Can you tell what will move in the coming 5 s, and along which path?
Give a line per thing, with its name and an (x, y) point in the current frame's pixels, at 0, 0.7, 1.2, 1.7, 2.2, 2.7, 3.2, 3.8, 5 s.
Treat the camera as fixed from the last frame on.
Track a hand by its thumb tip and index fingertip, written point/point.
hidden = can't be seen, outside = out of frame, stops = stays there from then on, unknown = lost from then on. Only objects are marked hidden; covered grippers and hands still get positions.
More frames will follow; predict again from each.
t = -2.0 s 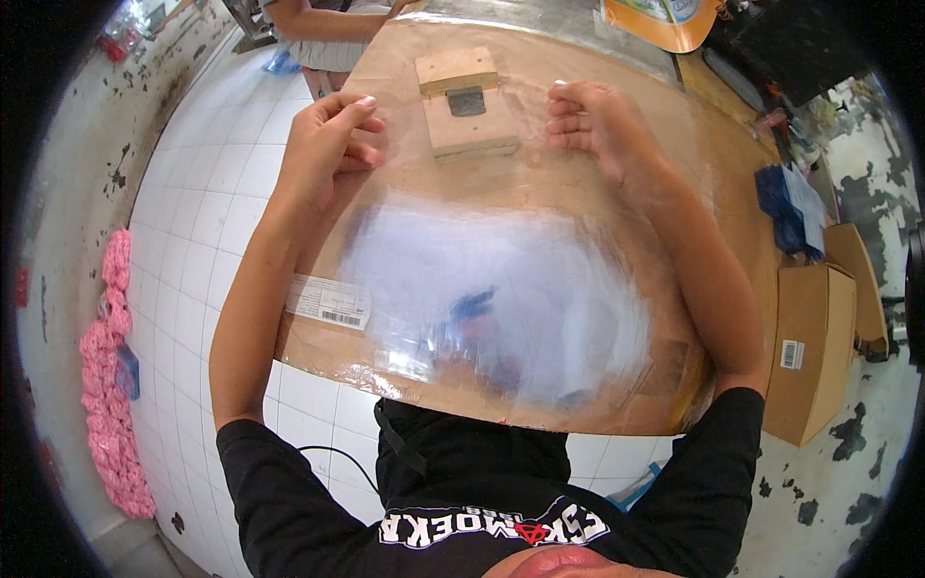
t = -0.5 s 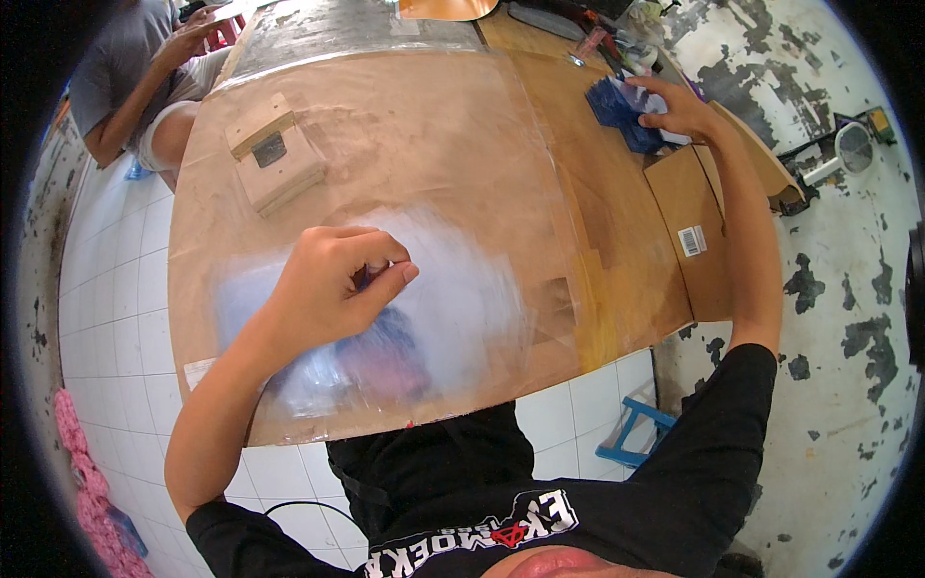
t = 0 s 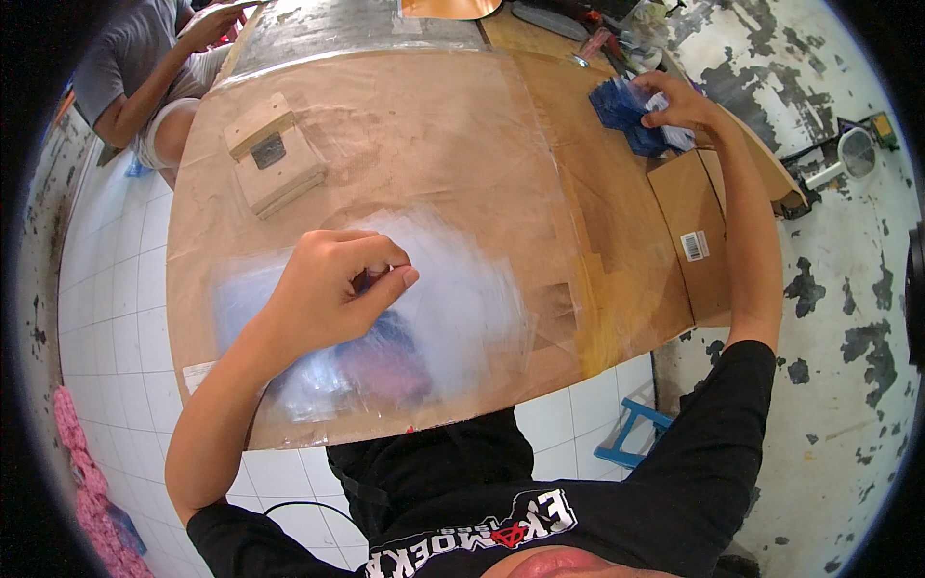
clear plastic sheet: (397, 344) (394, 341) (397, 338) (396, 339) (399, 337) (396, 337) (403, 308) (406, 310) (406, 325)
small clear plastic strip: hidden hidden hidden hidden hidden (656, 103) (475, 182) (404, 222) (420, 219)
left hand: (406, 276)/(397, 276) (406, 276)/(394, 277) (404, 273)/(393, 276) (404, 274)/(392, 275) (403, 272)/(394, 275) (403, 273)/(395, 275) (402, 244)/(408, 219) (384, 255)/(400, 219) (397, 266)/(407, 243)
right hand: (647, 121)/(632, 82) (648, 92)/(642, 57) (613, 115)/(590, 54) (626, 115)/(600, 60) (641, 118)/(621, 74) (646, 105)/(630, 66) (486, 210)/(463, 133) (424, 237)/(394, 211) (409, 266)/(395, 244)

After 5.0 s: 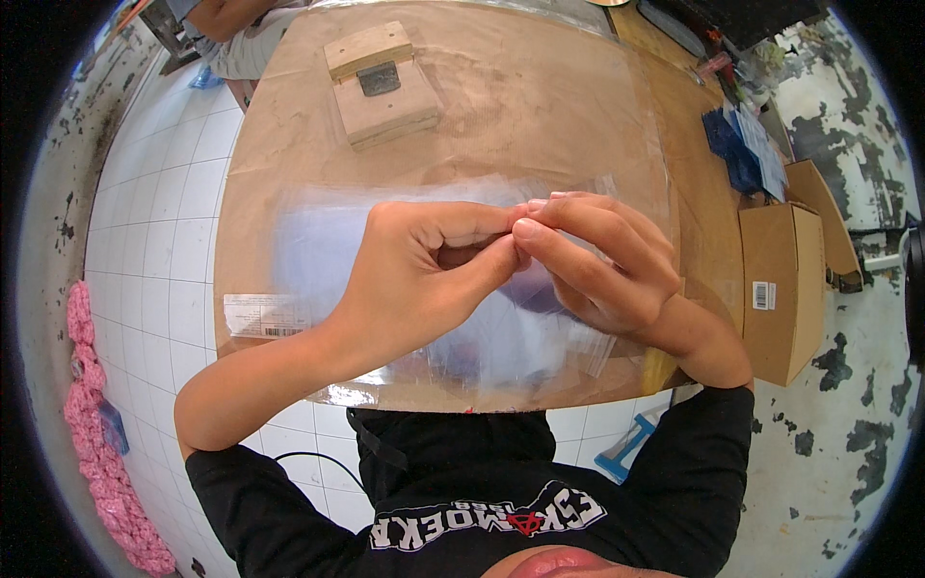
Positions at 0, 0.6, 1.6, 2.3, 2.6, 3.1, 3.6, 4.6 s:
clear plastic sheet: (513, 311) (523, 322) (519, 280) (455, 269) (458, 281) (510, 283) (514, 280) (508, 286)
small clear plastic strip: (556, 202) (536, 255) (613, 244) hidden hidden hidden hidden hidden
left hand: (518, 245)/(531, 221) (522, 268)/(530, 259) (472, 179)/(480, 200) (427, 112)/(428, 119) (451, 118)/(462, 119) (508, 192)/(522, 182) (507, 203)/(521, 185) (503, 192)/(523, 191)
right hand: (529, 247)/(531, 223) (528, 263)/(545, 244) (682, 218)/(690, 219) (459, 229)/(457, 222) (480, 230)/(472, 212) (539, 192)/(528, 157) (534, 197)/(525, 168) (536, 206)/(528, 183)

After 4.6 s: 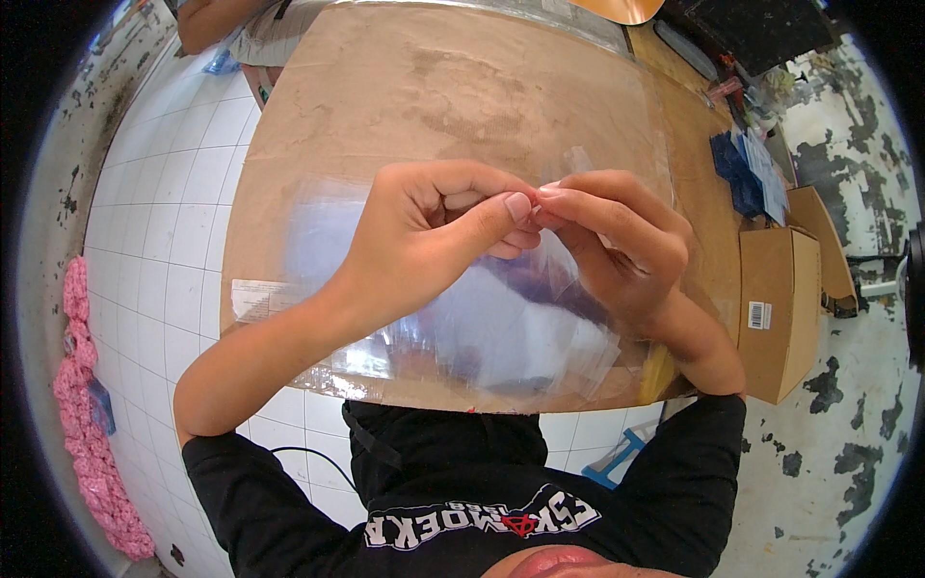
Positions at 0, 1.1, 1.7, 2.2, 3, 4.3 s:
clear plastic sheet: (520, 289) (526, 301) (529, 302) (527, 304) (560, 220) (391, 148)
left hand: (522, 199)/(540, 200) (529, 214)/(544, 218) (532, 222)/(544, 227) (517, 216)/(519, 229) (518, 171)/(506, 126) (318, 95)/(321, 126)
right hand: (551, 215)/(547, 193) (550, 232)/(550, 210) (547, 240)/(552, 214) (552, 238)/(550, 227) (628, 136)/(629, 115) (446, 62)/(453, 82)

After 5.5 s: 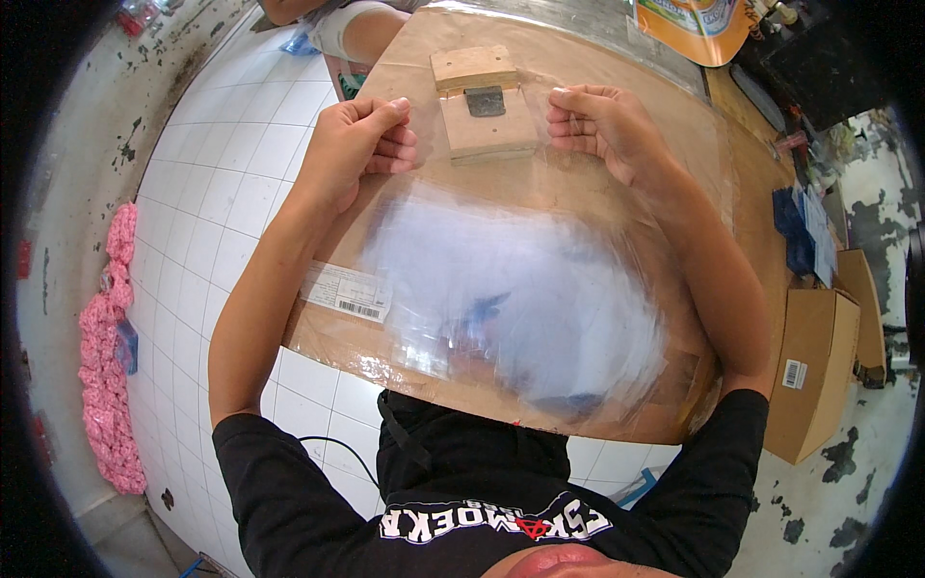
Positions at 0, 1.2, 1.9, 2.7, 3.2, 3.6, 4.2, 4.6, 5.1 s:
clear plastic sheet: (481, 162) (479, 162) (490, 136) hidden hidden hidden hidden hidden hidden
clear plastic sheet: hidden hidden hidden (590, 312) (621, 294) (621, 330) (592, 331) (566, 320) (564, 327)
left hand: (405, 100)/(405, 126) (406, 103)/(403, 121) (370, 82)/(364, 89) (552, 325)/(568, 238) (558, 300)/(565, 232) (603, 312)/(594, 302) (561, 229)/(572, 201) (522, 192)/(524, 175) (552, 234)/(554, 228)
right hand: (557, 91)/(552, 106) (562, 91)/(554, 103) (613, 58)/(608, 59) (622, 292)/(650, 216) (660, 261)/(659, 211) (631, 293)/(630, 206) (679, 329)/(703, 322) (648, 301)/(659, 263) (806, 245)/(806, 195)

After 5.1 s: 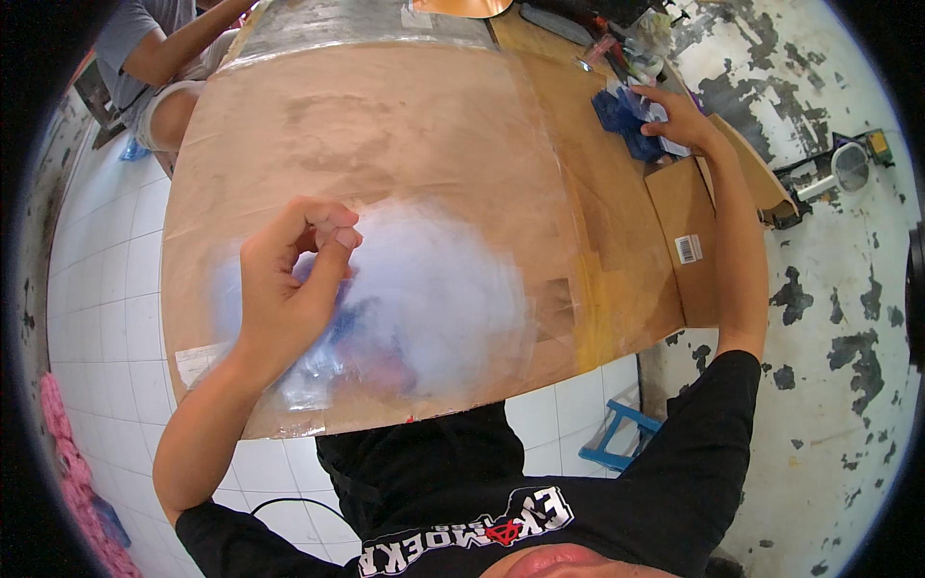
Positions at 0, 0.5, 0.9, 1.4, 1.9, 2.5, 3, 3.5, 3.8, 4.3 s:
clear plastic sheet: (397, 311) (402, 314) (421, 315) (405, 316) (413, 311) (399, 306) (392, 293) (353, 287) (322, 235) (318, 228)
small clear plastic strip: hidden (646, 108) (596, 123) (435, 193) (434, 188) (387, 225) (686, 69) hidden hidden hidden
left hand: (348, 232)/(349, 227) (353, 240)/(357, 235) (383, 255)/(396, 219) (393, 261)/(397, 215) (402, 272)/(404, 217) (356, 221)/(381, 211) (335, 208)/(345, 218) (310, 196)/(314, 203) (224, 175)/(228, 199) (230, 170)/(237, 196)
right hand: (649, 133)/(632, 89) (651, 124)/(640, 104) (570, 120)/(562, 102) (421, 239)/(400, 208) (418, 233)/(392, 209) (406, 221)/(403, 212) (694, 63)/(683, 58) (330, 179)/(339, 172) (343, 117)/(350, 127) (352, 112)/(347, 118)

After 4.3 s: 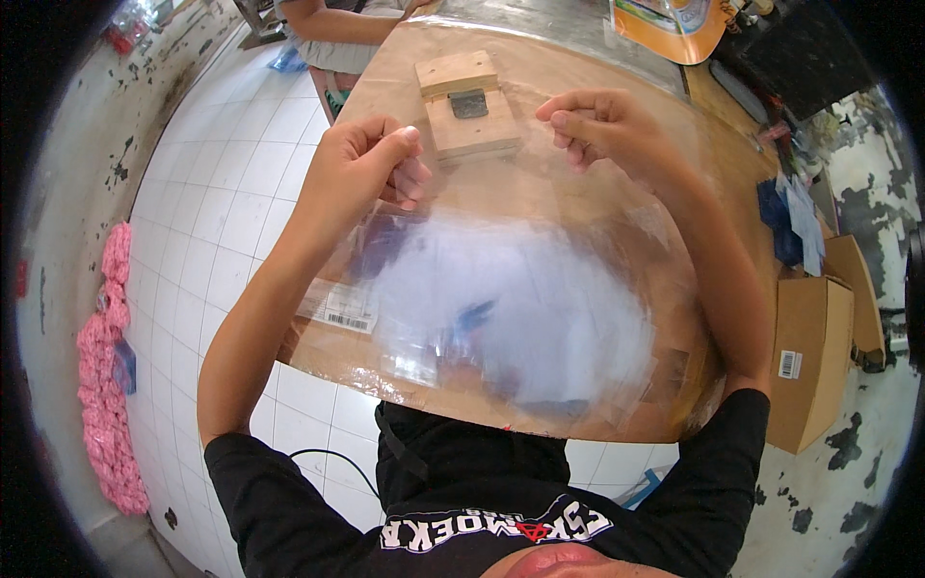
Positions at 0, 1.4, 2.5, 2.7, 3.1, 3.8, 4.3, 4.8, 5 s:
clear plastic sheet: (488, 217) (505, 264) (480, 215) (477, 210) (475, 206) (475, 192) (476, 180) stops
left hand: (418, 126)/(416, 153) (436, 149)/(444, 149) (383, 115)/(391, 124) (391, 119)/(402, 127) (396, 134)/(396, 159) (394, 125)/(395, 151) (393, 112)/(392, 138) stops
right hand: (554, 118)/(544, 120) (547, 203)/(568, 213) (574, 103)/(554, 107) (557, 103)/(543, 122) (550, 111)/(553, 133) (541, 96)/(545, 118) (540, 85)/(541, 110) (549, 89)/(546, 106) (552, 90)/(546, 106)

